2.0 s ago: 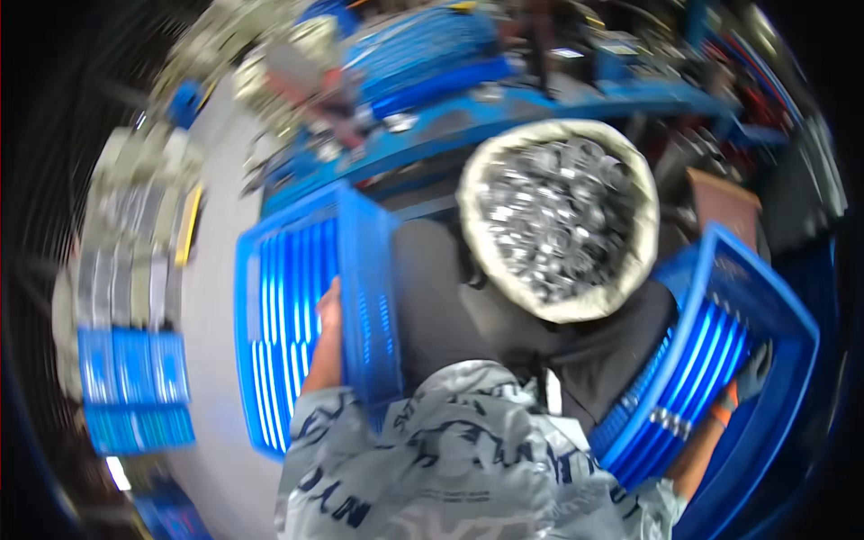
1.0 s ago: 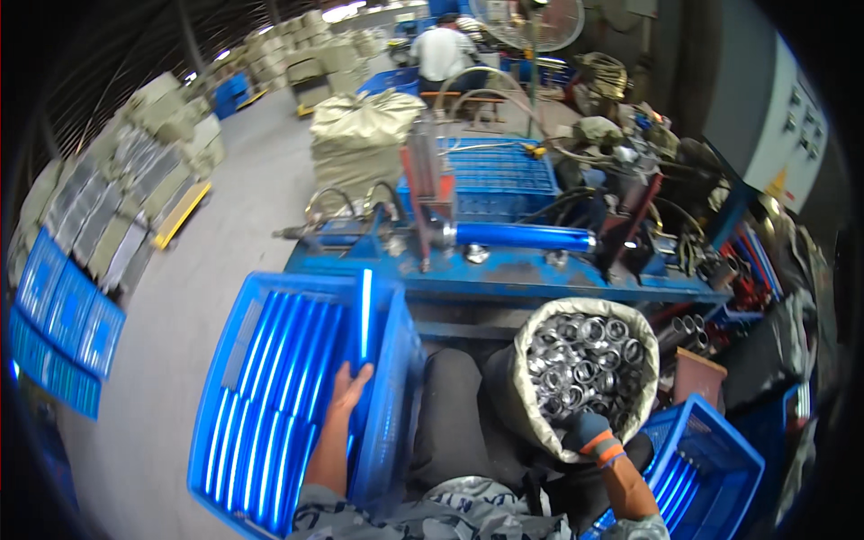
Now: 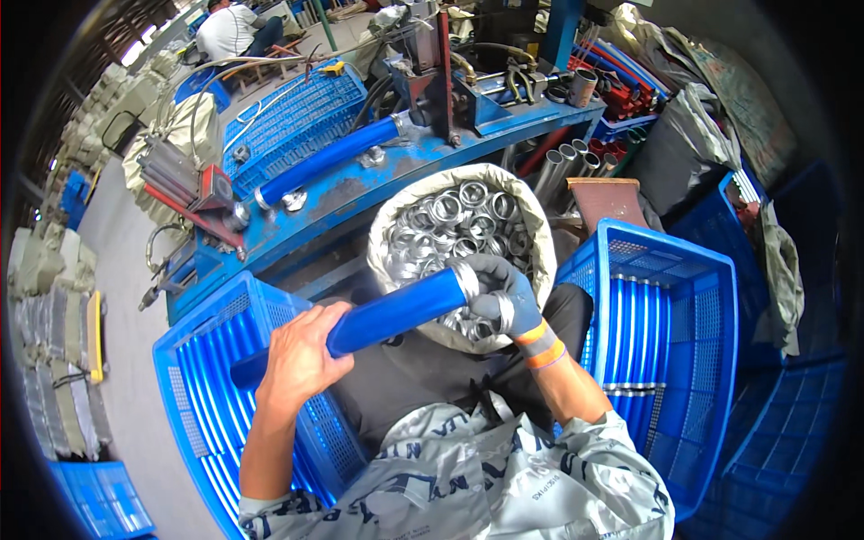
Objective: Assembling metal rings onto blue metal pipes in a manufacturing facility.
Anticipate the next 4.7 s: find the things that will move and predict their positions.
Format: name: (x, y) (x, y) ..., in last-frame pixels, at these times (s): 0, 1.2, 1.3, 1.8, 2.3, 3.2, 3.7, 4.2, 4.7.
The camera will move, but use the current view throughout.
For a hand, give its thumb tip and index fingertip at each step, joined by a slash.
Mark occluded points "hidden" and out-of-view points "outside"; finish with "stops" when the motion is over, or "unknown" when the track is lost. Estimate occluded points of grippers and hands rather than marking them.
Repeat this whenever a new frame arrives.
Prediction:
blue metal pipe: (328, 158) (328, 158) (328, 158) (328, 158) (328, 158) (541, 73) (613, 192) (698, 370) (614, 347)
blue metal pipe: (358, 328) (345, 310) (348, 311) (333, 305) (272, 310) (307, 156) (313, 162) (330, 159) (330, 159)
silver metal ring: (466, 281) (222, 335) (223, 343) (214, 335) (183, 358) (227, 196) (241, 206) hidden hidden
silver metal ring: (504, 313) (466, 282) (465, 283) (452, 276) (363, 258) (400, 123) (390, 129) hidden hidden
left hand: (347, 355)/(348, 309) (305, 320)/(323, 296) (309, 322)/(327, 299) (315, 317)/(323, 297) (252, 338)/(272, 317) (311, 147)/(316, 157) (310, 162)/(320, 171) (315, 248)/(323, 245) (276, 314)/(253, 294)
right hand: (476, 308)/(462, 261) (479, 293)/(471, 275) (472, 301)/(467, 268) (453, 295)/(447, 258) (359, 179)/(357, 156) (493, 171)/(511, 113) (583, 268)/(595, 235) (661, 401)/(681, 390) (602, 390)/(619, 383)

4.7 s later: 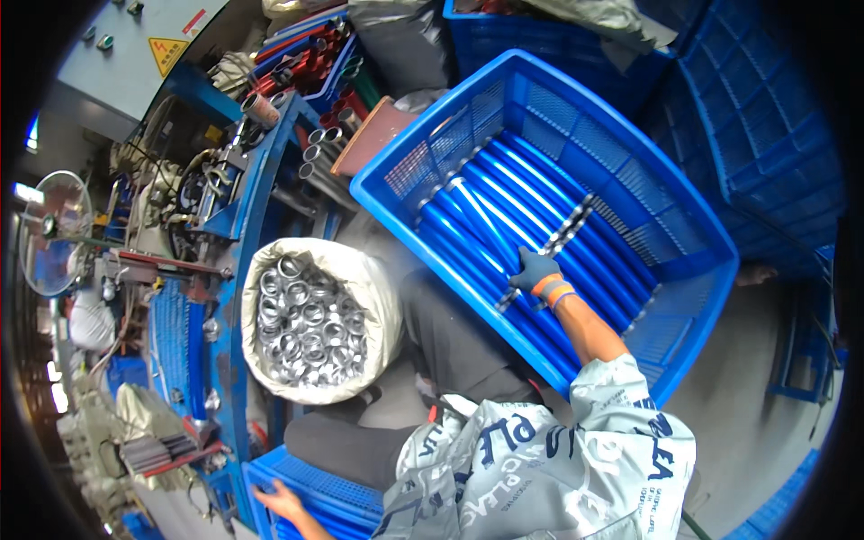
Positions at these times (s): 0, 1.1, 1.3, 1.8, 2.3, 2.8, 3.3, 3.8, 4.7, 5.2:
blue metal pipe: (494, 239) (444, 270) (458, 259) hidden hidden hidden hidden hidden hidden hidden
blue metal pipe: hidden hidden hidden hidden hidden outside (266, 501) (276, 456) (235, 461) (281, 476)
silver metal ring: hidden hidden hidden hidden hidden hidden hidden (285, 374) (193, 432) (240, 537)
left hand: (273, 474)/(252, 477) (323, 499)/(303, 500) (326, 498)/(305, 499) (333, 498)/(316, 505) outside outside (288, 520)/(265, 522) (285, 470)/(256, 449) (264, 477)/(243, 471) (261, 499)/(262, 482)
right hand: (517, 283)/(528, 259) (499, 303)/(505, 313) (498, 306)/(505, 312) (463, 222)/(457, 221) (325, 350)/(309, 332) (315, 334)/(305, 316) (343, 353)/(332, 336) (292, 372)/(286, 369) (322, 367)/(296, 347) (344, 348)/(331, 344)

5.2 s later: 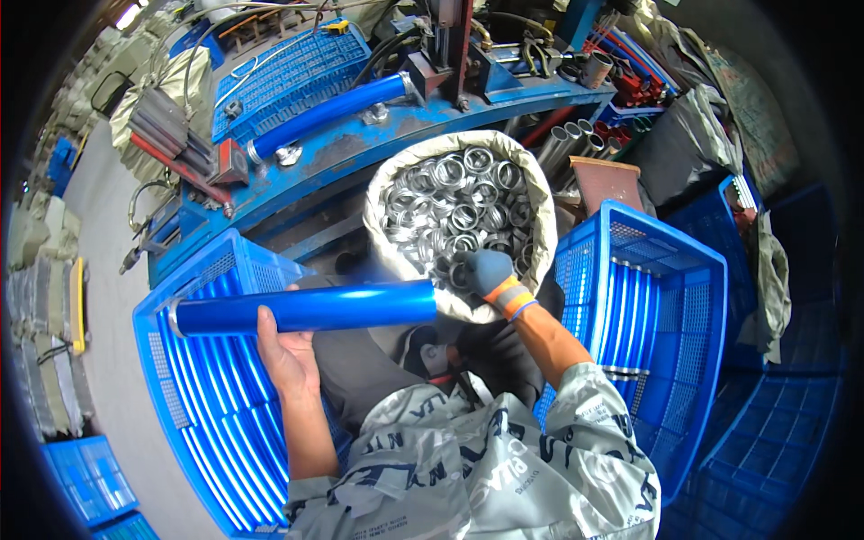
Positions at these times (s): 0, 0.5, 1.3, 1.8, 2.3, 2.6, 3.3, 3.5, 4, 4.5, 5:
blue metal pipe: (328, 113) (328, 113) (328, 113) (331, 111) (422, 19) (630, 205) (703, 298) (665, 401) (568, 424) (588, 424) hidden
blue metal pipe: (305, 309) (329, 302) (307, 283) (256, 285) (312, 193) (317, 114) stops
silver metal ring: (252, 153) (252, 153) (252, 153) (255, 144) outside (650, 98) (747, 241) (696, 352) hidden hidden hidden
silver metal ring: (175, 317) (207, 335) (214, 327) (174, 344) (205, 232) (235, 157) hidden hidden hidden hidden (250, 158)
silver metal ring: (459, 274) (451, 271) (392, 242) (338, 226) (434, 164) (404, 82) hidden hidden hidden hidden hidden
left hand: (262, 311)/(273, 290) (290, 310)/(301, 292) (258, 300)/(283, 281) (228, 313)/(245, 296) (289, 202)/(299, 197) (310, 102)/(314, 122) (296, 190)/(298, 184) (264, 217)/(269, 214) (266, 247)/(258, 243) (227, 359)/(217, 359) (230, 464)/(215, 477)
right hand: (467, 272)/(458, 255) (459, 256)/(443, 235) (426, 231)/(413, 196) (351, 97)/(343, 83) (434, 108)/(451, 52) (594, 294)/(609, 256) (657, 342)/(673, 328) (642, 422)/(658, 418) (553, 454)/(563, 447) (604, 402)/(616, 395) (435, 257)/(429, 227)

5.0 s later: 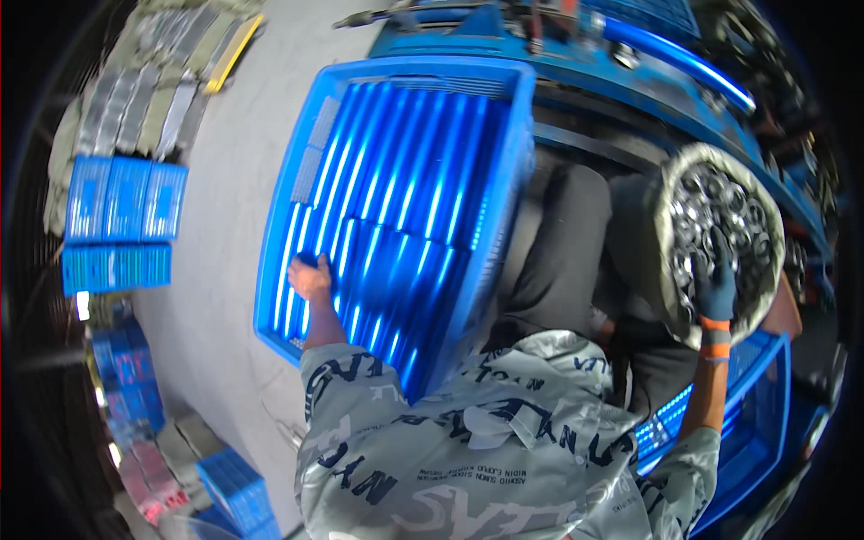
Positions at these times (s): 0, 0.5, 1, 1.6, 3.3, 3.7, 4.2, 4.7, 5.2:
blue metal pipe: hidden (294, 259) (302, 268) (565, 192) (714, 289) (730, 269) (694, 253) (708, 263) (693, 256)
blue metal pipe: hidden (311, 265) (320, 270) (574, 147) hidden hidden hidden hidden hidden
silver metal ring: hidden hidden hidden (735, 271) (774, 351) (772, 290) (618, 147) (631, 170) (618, 152)
silver metal ring: hidden hidden hidden hidden (704, 359) (701, 331) (706, 289) (708, 305) (704, 291)
left hand: (321, 257)/(292, 257) (307, 276)/(268, 261) (321, 290)/(283, 271) (515, 236)/(514, 143) (662, 282)/(713, 256) (676, 269)/(715, 231) (638, 194)/(641, 185) (647, 201)/(650, 185) (639, 207)/(648, 200)
right hand: (701, 258)/(716, 232) (680, 212)/(681, 188) (677, 214)/(680, 198) (726, 277)/(719, 273) (735, 354)/(750, 298) (737, 310)/(735, 282) (734, 307)/(724, 298) (724, 343)/(748, 301) (723, 331)/(740, 288)

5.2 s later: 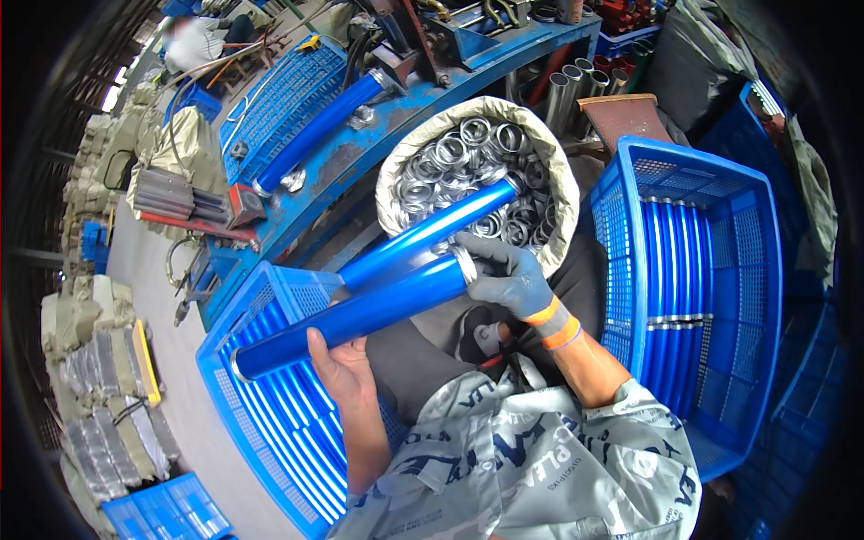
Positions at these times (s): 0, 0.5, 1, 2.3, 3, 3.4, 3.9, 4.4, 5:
blue metal pipe: (317, 130) (317, 130) (337, 119) (724, 354) (629, 371) hidden hidden hidden hidden
blue metal pipe: (351, 319) (324, 296) (307, 331) (312, 131) stops
blue metal pipe: (427, 234) (427, 234) (427, 234) (427, 234) (440, 212) (383, 193) (328, 336) (369, 289) (376, 292)
silver metal ring: (259, 188) (259, 188) (282, 173) (748, 304) hidden hidden hidden hidden hidden
silver metal ring: (381, 80) (381, 80) (404, 69) hidden hidden hidden hidden hidden hidden
silver metal ring: (239, 364) (249, 355) (251, 392) hidden hidden hidden (249, 189) stops
silver metal ring: (464, 265) (390, 237) (354, 262) hidden hidden hidden (371, 76) stops
left hand: (309, 333)/(328, 307) (282, 326)/(303, 302) (289, 354)/(300, 339) (281, 130)/(302, 131) (430, 247)/(424, 210) (384, 238)/(368, 200) (357, 365)/(320, 342) (373, 333)/(338, 296) (372, 323)/(350, 277)
right hand: (471, 291)/(460, 239) (409, 171)/(407, 156) (340, 103)/(325, 91) (702, 376)/(721, 366) (632, 412)/(639, 411) (633, 224)/(644, 199) (455, 154)/(457, 121) (479, 226)/(475, 213) (505, 213)/(476, 217)

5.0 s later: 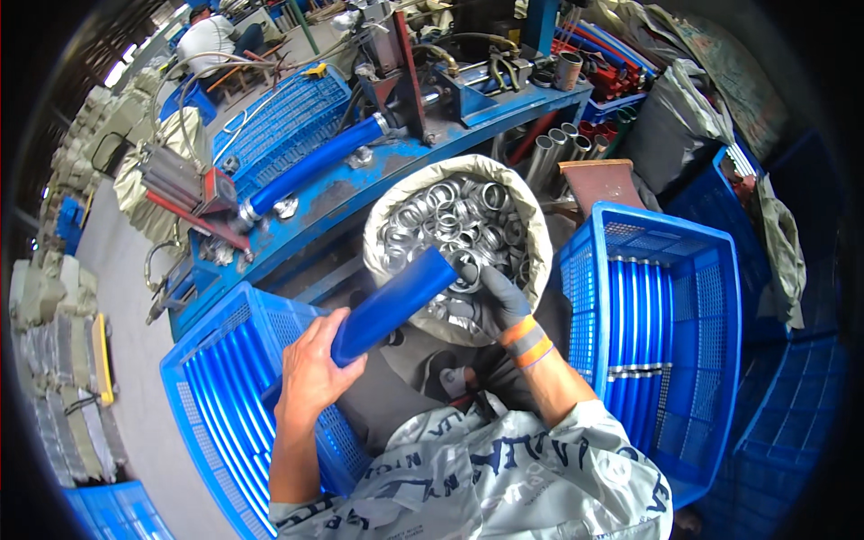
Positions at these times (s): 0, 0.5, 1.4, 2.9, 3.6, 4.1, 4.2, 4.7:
blue metal pipe: (365, 328) (341, 338) (345, 344) (279, 329) (305, 331) (310, 333) (310, 332) (300, 319)
silver metal ring: (463, 270) (451, 287) (440, 293) (144, 291) (191, 399) (186, 393) (186, 391) (209, 369)
silver metal ring: hidden (474, 274) (466, 278) (461, 263) (423, 283) (415, 280) (412, 279) (362, 259)
left hand: (361, 356)/(345, 311) (330, 366)/(319, 322) (332, 376)/(325, 331) (288, 347)/(278, 322) (261, 357)/(269, 328) (272, 351)/(273, 328) (273, 348)/(273, 326) (248, 335)/(267, 313)
right hand: (490, 268)/(462, 268) (456, 312)/(448, 274) (445, 308)/(434, 261) (487, 259)/(453, 248) (427, 312)/(416, 251) (422, 297)/(408, 249) (419, 294)/(405, 249) (358, 197)/(352, 189)

